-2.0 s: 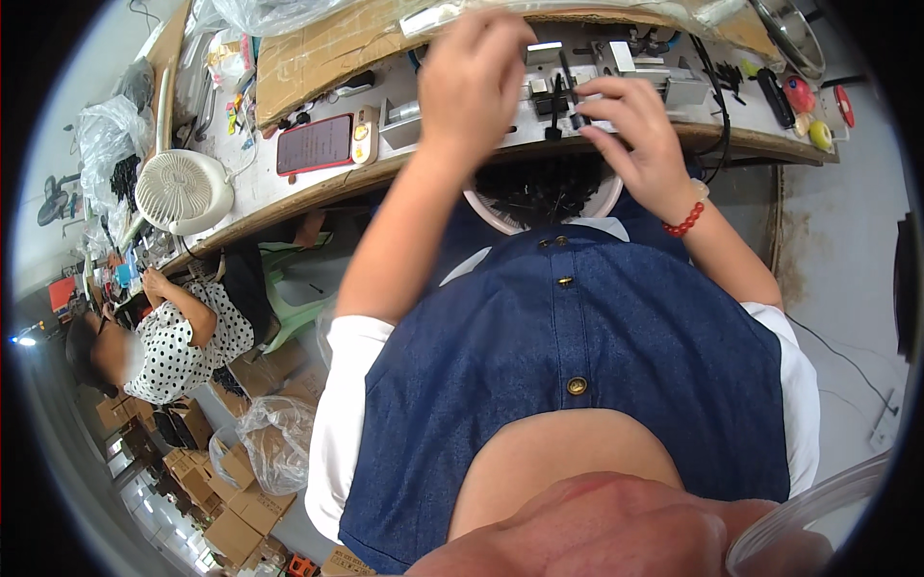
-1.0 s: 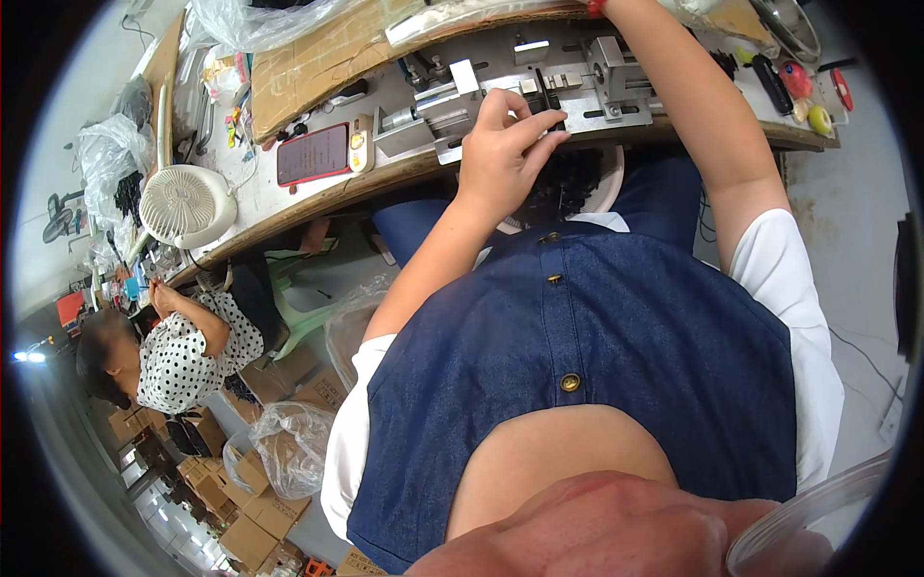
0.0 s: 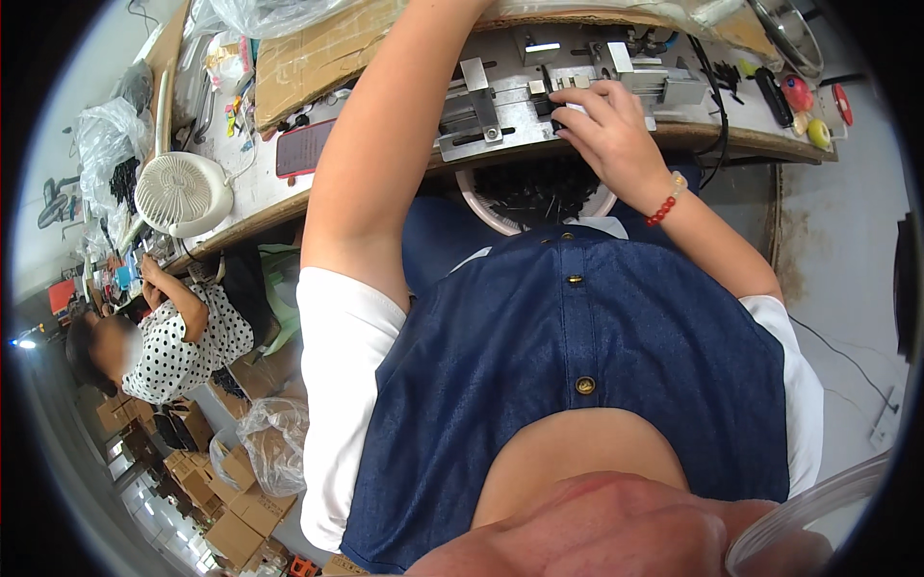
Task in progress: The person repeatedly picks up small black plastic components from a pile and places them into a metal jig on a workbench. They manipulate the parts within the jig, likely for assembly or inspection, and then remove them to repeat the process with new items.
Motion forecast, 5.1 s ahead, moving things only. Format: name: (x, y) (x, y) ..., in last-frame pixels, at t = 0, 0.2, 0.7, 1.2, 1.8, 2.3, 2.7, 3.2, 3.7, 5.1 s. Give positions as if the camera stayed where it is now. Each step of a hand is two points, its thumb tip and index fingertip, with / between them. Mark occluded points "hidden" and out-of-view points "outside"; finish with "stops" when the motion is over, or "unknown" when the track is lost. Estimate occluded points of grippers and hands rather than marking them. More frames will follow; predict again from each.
black plastic wand: hidden hidden (554, 89) (550, 87) (555, 131) hidden hidden hidden hidden hidden
black plastic wand: hidden hidden hidden hidden (574, 95) (547, 86) (546, 132) hidden hidden hidden
black plastic wand: hidden hidden hidden hidden hidden hidden (520, 44) (549, 87) (559, 104) hidden
left hand: outside outside (546, 133)/(558, 109) (559, 129)/(566, 110) (521, 4)/outside outside (532, 83)/(531, 53) (563, 128)/(564, 112) (565, 109)/(562, 79) (562, 130)/(566, 109)
right hand: (570, 132)/(562, 115) (568, 131)/(558, 116) outside outside (587, 129)/(584, 111) (570, 131)/(561, 115) outside outside (602, 88)/(594, 65) outside

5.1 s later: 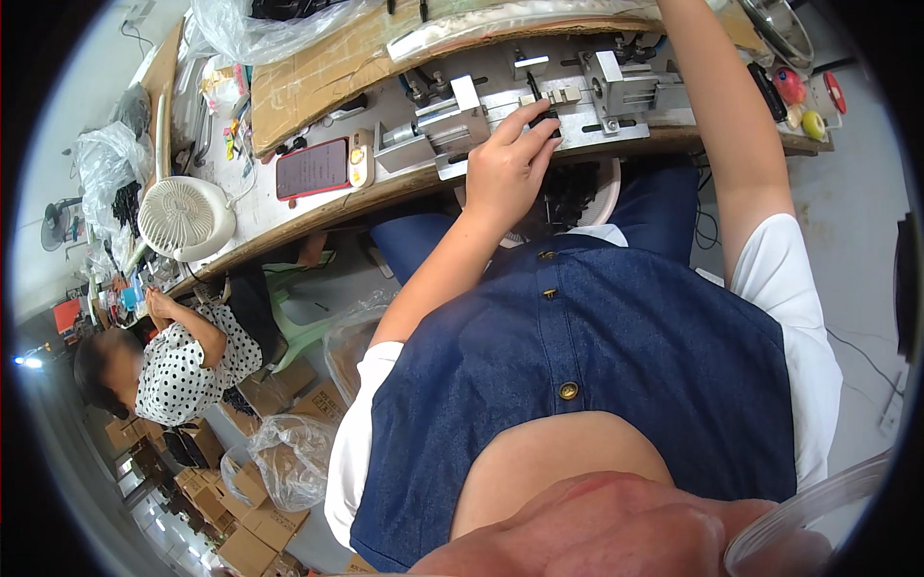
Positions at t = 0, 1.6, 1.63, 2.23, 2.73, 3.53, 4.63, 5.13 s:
black plastic wand: hidden (379, 6) (377, 8) (388, 1) (452, 64) (540, 99) hidden hidden
black plastic wand: hidden hidden hidden hidden hidden (623, 24) (544, 129) hidden
black plastic wand: hidden hidden hidden hidden hidden hidden (446, 54) (538, 99)
left hand: (554, 141)/(557, 121) (395, 19)/outside (390, 19)/outside (399, 1)/outside (471, 102)/(461, 76) (558, 141)/(559, 118) (453, 76)/(443, 50) (557, 140)/(554, 120)
right hand: outside outside outside outside outside (650, 39)/(625, 19) outside outside

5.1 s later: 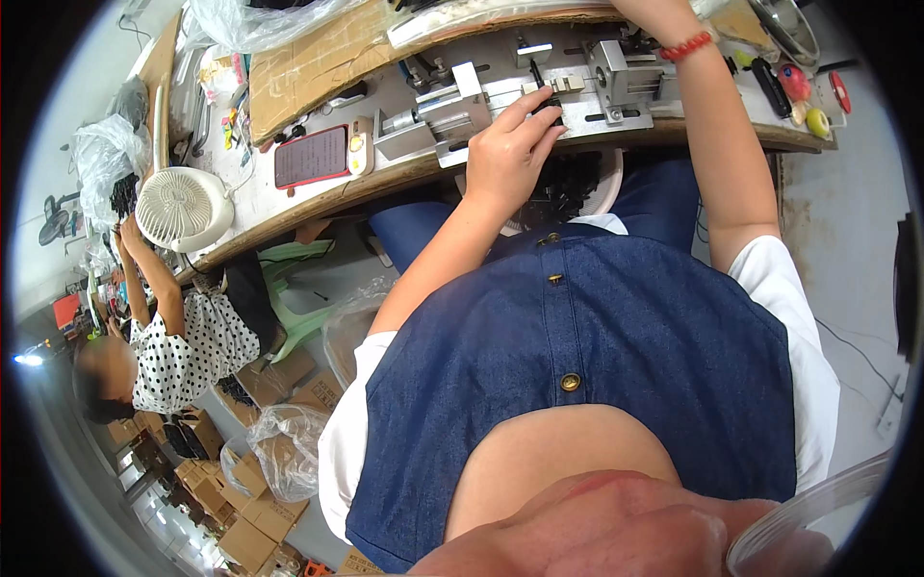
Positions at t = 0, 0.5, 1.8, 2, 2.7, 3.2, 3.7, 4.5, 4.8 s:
black plastic wand: (541, 87) (548, 127) hidden hidden hidden hidden hidden hidden hidden
black plastic wand: hidden hidden (542, 86) (550, 120) hidden hidden hidden hidden hidden
black plastic wand: hidden hidden hidden hidden (496, 26) (545, 92) (538, 82) hidden hidden
black plastic wand: hidden hidden hidden hidden hidden hidden hidden (542, 86) (535, 141)
left hand: (560, 128)/(557, 109) outside (555, 131)/(562, 106) (462, 27)/(472, 5) (502, 55)/(503, 30) (557, 128)/(558, 112) (556, 124)/(555, 95) outside (480, 46)/(477, 22)
right hand: outside (576, 130)/(568, 110) outside (614, 3)/(608, 10) (560, 104)/(557, 88) outside outside (556, 103)/(553, 81) outside

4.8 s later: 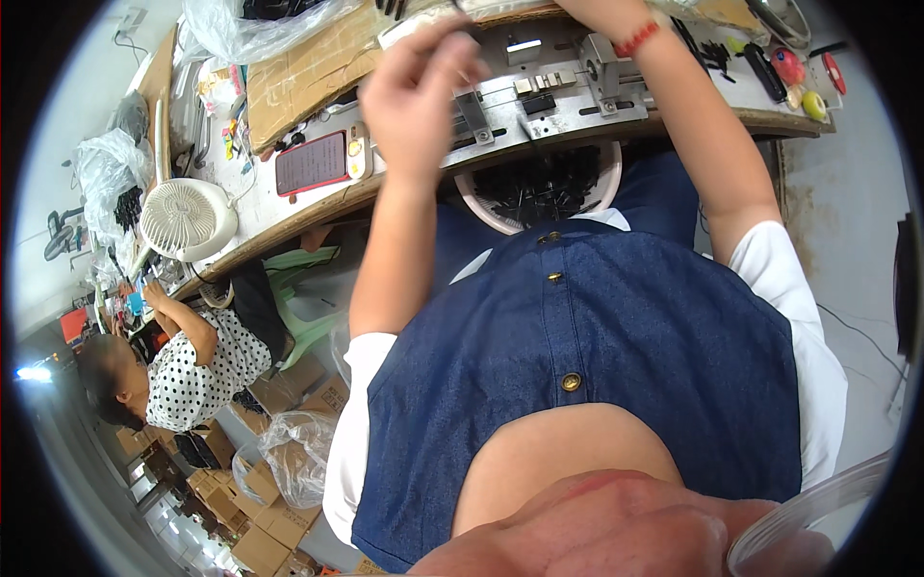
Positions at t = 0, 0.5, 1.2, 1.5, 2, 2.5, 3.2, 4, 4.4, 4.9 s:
black plastic wand: (465, 20) (532, 85) (542, 115) hidden hidden hidden hidden hidden hidden hidden
black plastic wand: hidden hidden hidden hidden hidden (540, 76) (538, 104) hidden hidden hidden
black plastic wand: hidden hidden hidden hidden hidden hidden (474, 49) (533, 85) (546, 102) hidden
black plastic wand: hidden hidden hidden hidden hidden hidden hidden hidden (563, 76) (533, 82)
left hand: (469, 48)/(464, 24) (549, 127)/(550, 107) (538, 46)/(534, 21) outside outside outside (483, 89)/(471, 53) (552, 126)/(553, 105) (523, 103)/(531, 74) outside
right hand: outside outside (737, 60)/(740, 54) outside outside (564, 106)/(555, 87) (552, 59)/(548, 36) outside (582, 108)/(573, 86) (561, 126)/(550, 111)

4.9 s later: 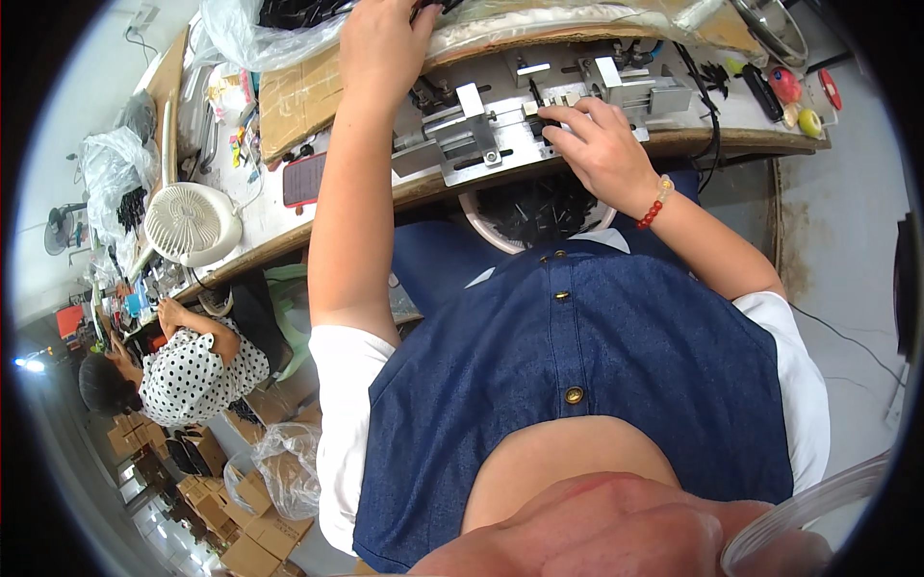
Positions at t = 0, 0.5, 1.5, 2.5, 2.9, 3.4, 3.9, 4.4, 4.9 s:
black plastic wand: hidden (532, 95) (568, 142) hidden hidden hidden hidden hidden hidden
black plastic wand: hidden hidden hidden hidden hidden (519, 115) (545, 110) (541, 103) hidden
black plastic wand: hidden hidden hidden hidden hidden hidden hidden (619, 10) (551, 117)
left hand: (425, 13)/outside (523, 118)/(527, 98) (448, 65)/(467, 39) outside outside (524, 149)/(523, 110) (559, 147)/(557, 129) (561, 146)/(558, 120) (400, 4)/outside
right hand: (564, 147)/(553, 133) outside (580, 135)/(577, 114) outside outside outside outside (627, 18)/(612, 7) (566, 152)/(559, 136)

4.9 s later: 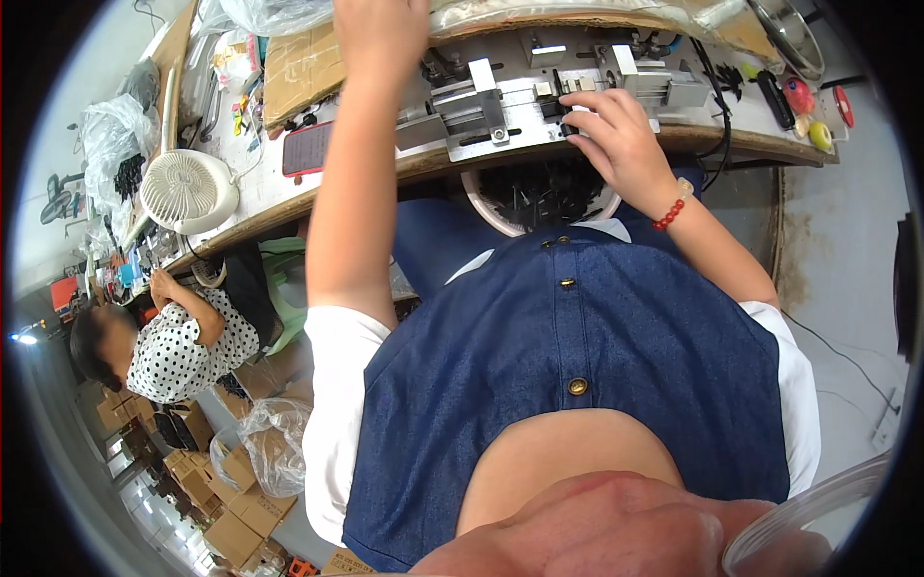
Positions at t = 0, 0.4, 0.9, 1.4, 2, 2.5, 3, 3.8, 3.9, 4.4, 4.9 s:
black plastic wand: hidden hidden hidden (546, 62) (549, 87) hidden hidden hidden hidden hidden hidden
black plastic wand: hidden hidden hidden hidden (619, 15) (551, 98) (556, 114) hidden hidden hidden hidden
black plastic wand: hidden hidden hidden hidden hidden hidden hidden (551, 92) (550, 91) (555, 121) hidden
black plastic wand: hidden hidden hidden hidden hidden hidden hidden hidden hidden (572, 78) (549, 87)
left hand: outside outside outside (538, 92)/(544, 71) (560, 130)/(564, 107) outside outside (560, 133)/(564, 114) (560, 132)/(564, 113) (544, 97)/(545, 73) outside
right hand: (573, 137)/(567, 120) (565, 130)/(562, 117) outside outside (630, 27)/(622, 12) (571, 134)/(563, 118) (568, 75)/(569, 58) outside outside (586, 111)/(584, 87) (569, 129)/(562, 116)

